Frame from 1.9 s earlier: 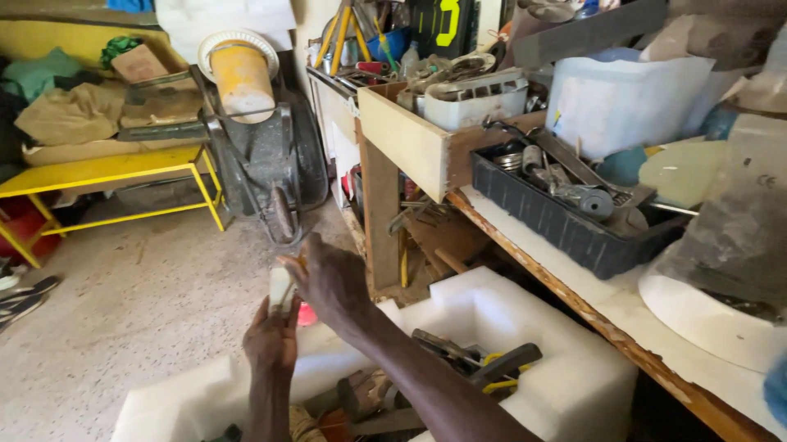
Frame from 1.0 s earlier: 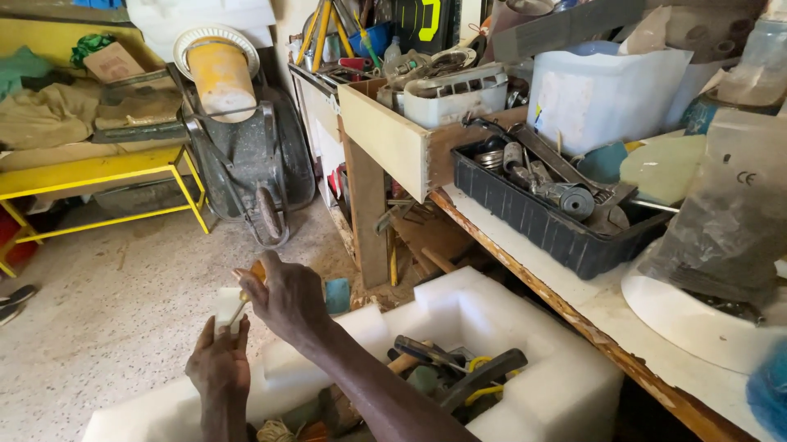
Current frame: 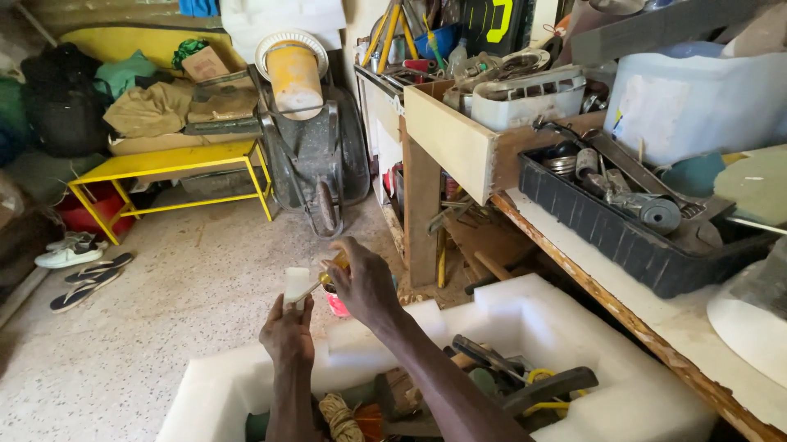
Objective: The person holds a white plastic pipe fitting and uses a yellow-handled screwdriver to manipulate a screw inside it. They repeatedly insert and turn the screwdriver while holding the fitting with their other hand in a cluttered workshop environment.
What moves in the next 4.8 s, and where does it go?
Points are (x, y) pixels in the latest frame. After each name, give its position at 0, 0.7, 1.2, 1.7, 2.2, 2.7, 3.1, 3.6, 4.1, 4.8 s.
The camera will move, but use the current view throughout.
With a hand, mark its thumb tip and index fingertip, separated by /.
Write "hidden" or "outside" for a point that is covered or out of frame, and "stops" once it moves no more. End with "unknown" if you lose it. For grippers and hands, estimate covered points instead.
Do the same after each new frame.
white plastic pipe fitting: (296, 286) (297, 284) (307, 281) (303, 282) (310, 278) (319, 274) (319, 273) (322, 280) (301, 288) (321, 288)
yellow-handled screwdriver: (325, 277) (235, 394) (289, 348) (331, 313) (363, 285) (355, 290) (354, 291) (354, 285) (317, 274) (341, 266)
left hand: (298, 304)/(283, 297) (298, 306)/(285, 299) (300, 301)/(294, 293) (304, 303)/(293, 295) (309, 296)/(301, 283) (316, 295)/(305, 277) (318, 296)/(304, 277) (317, 296)/(305, 279) (302, 306)/(291, 294) (318, 302)/(308, 291)
right hand: (329, 268)/(332, 246) (232, 343)/(254, 351) unknown

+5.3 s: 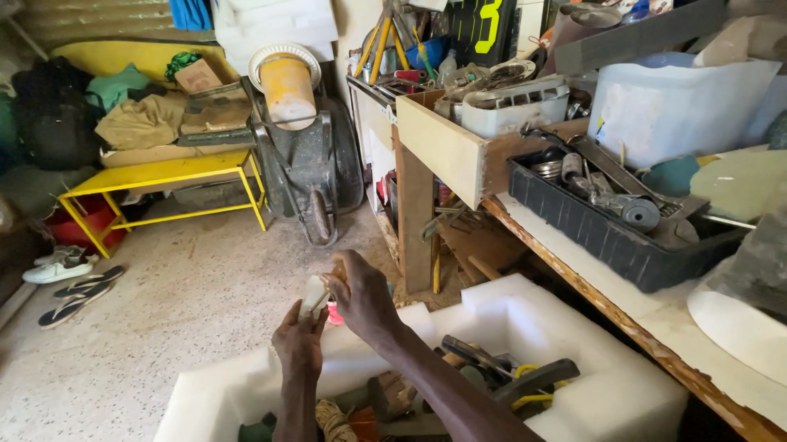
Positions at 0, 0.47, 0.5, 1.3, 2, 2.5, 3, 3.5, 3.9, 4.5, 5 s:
white plastic pipe fitting: (315, 297) (308, 297) (307, 298) (316, 294) (301, 304) (285, 309) (305, 303) (297, 313) (279, 305) (291, 284) (276, 292)
yellow-handled screwdriver: (334, 277) (331, 287) (331, 288) (339, 279) (328, 295) (315, 301) (330, 293) (325, 301) (310, 279) (316, 270) (305, 280)
left hand: (313, 314)/(301, 302) (316, 315)/(297, 308) (314, 318)/(296, 310) (316, 314)/(302, 301) (302, 322)/(286, 308) (290, 328)/(269, 315) (304, 324)/(292, 311) (301, 332)/(283, 319) (287, 322)/(269, 319) (296, 304)/(280, 294) (272, 310)/(260, 302)
right hand: (326, 279)/(331, 260) (333, 289)/(334, 247) (333, 291)/(333, 247) (326, 277)/(335, 257) (326, 286)/(344, 282) (323, 296)/(332, 267) (331, 281)/(343, 269) (324, 287)/(342, 290) (312, 260)/(315, 241) (318, 256)/(319, 240) (315, 265)/(318, 255)

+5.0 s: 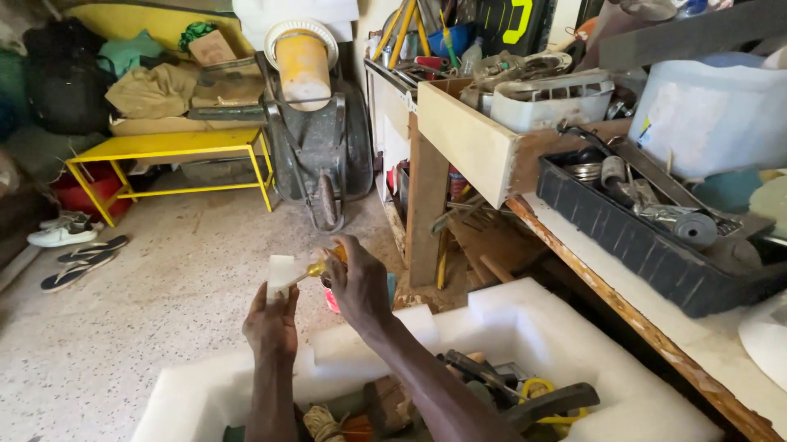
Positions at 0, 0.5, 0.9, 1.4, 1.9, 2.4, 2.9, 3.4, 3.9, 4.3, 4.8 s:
white plastic pipe fitting: (282, 276) (288, 279) (279, 281) (277, 283) (278, 277) (266, 276) (256, 287) stops
yellow-handled screwdriver: (316, 269) (320, 271) (306, 274) (309, 271) (324, 279) (309, 295) (306, 301) stops
left hand: (277, 295)/(265, 285) (285, 298)/(270, 285) (279, 300)/(264, 289) (276, 301)/(260, 291) (284, 294)/(258, 277) (245, 286)/(246, 286) (234, 292)/(244, 288) (228, 294)/(241, 286) (229, 293)/(239, 290) (228, 292)/(240, 288) (228, 290)/(248, 282)
right hand: (328, 253)/(331, 243) (327, 255)/(345, 258) (316, 265)/(314, 252) (320, 276)/(319, 240) (330, 263)/(340, 266) (315, 305)/(321, 297) (312, 308)/(315, 302) (314, 308)/(317, 300) (314, 310)/(315, 303) (308, 319)/(312, 305) (307, 314)/(316, 306)

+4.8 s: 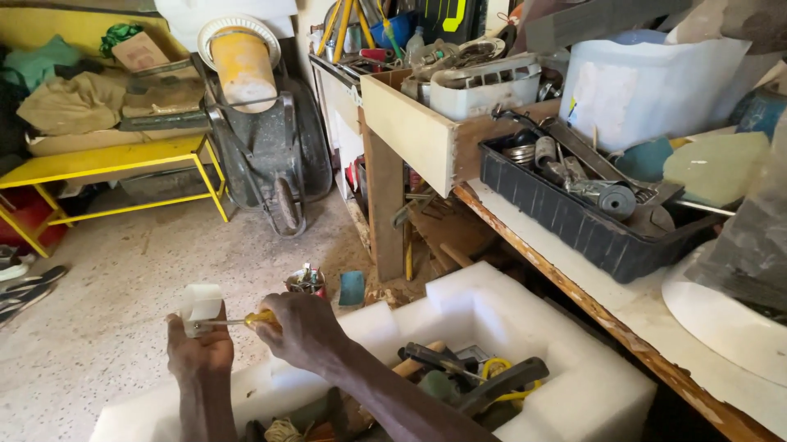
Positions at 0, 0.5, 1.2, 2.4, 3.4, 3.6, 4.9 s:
white plastic pipe fitting: (200, 306) (207, 303) (208, 303) (218, 302) (210, 312) stops
yellow-handled screwdriver: (252, 319) (256, 324) (259, 325) (256, 341) (246, 343) (248, 339) (256, 335)
left hand: (170, 313)/(193, 301) (171, 315)/(193, 307) (173, 312)/(191, 306) (186, 306)/(194, 298) (180, 317)/(192, 325) (180, 317)/(190, 318) (180, 317)/(192, 314)
right hand: (256, 327)/(266, 318) (262, 340)/(270, 326) (263, 336)/(270, 324) (261, 337)/(258, 347) (252, 359)/(248, 340) (249, 335)/(253, 340) (254, 341)/(268, 335)

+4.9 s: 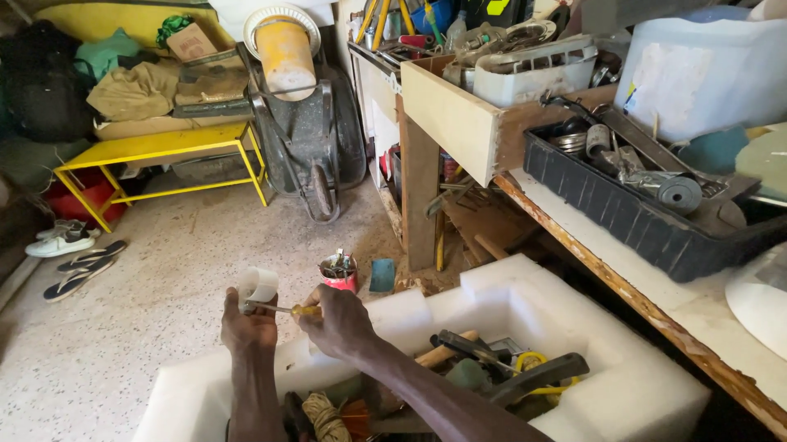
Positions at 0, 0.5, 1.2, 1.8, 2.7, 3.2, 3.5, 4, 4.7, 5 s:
yellow-handled screwdriver: (298, 311) (295, 309) (291, 301) (287, 294) (285, 299) (290, 300) (286, 298) (282, 300) (293, 295) (287, 299)
right hand: (295, 316)/(308, 311) (301, 308)/(313, 307) (261, 289)/(288, 277) (286, 294)/(308, 289) (294, 311)/(300, 283) (289, 302)/(307, 289) (298, 304)/(309, 293) (294, 310)/(301, 289) (308, 299)/(316, 286) (305, 299)/(298, 280)

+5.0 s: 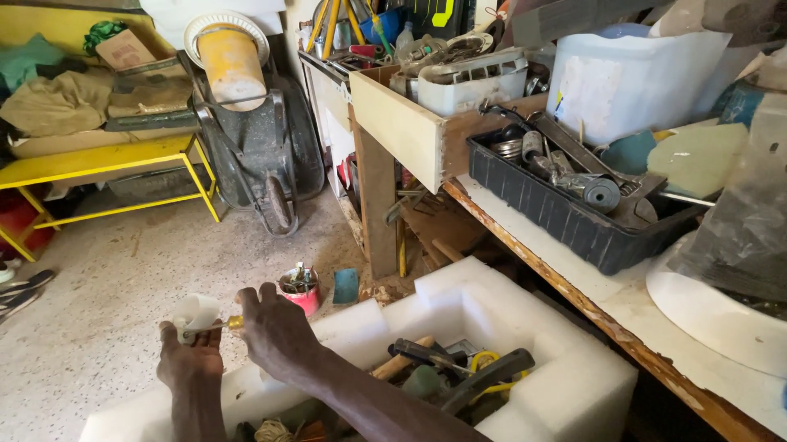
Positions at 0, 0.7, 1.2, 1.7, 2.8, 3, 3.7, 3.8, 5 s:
right hand: (255, 321)/(246, 301) (239, 336)/(249, 310) (242, 309)/(269, 309) (242, 314)/(273, 310) (246, 327)/(266, 302) (246, 318)/(273, 298) (245, 327)/(261, 310) (242, 337)/(254, 304) (247, 326)/(259, 305)

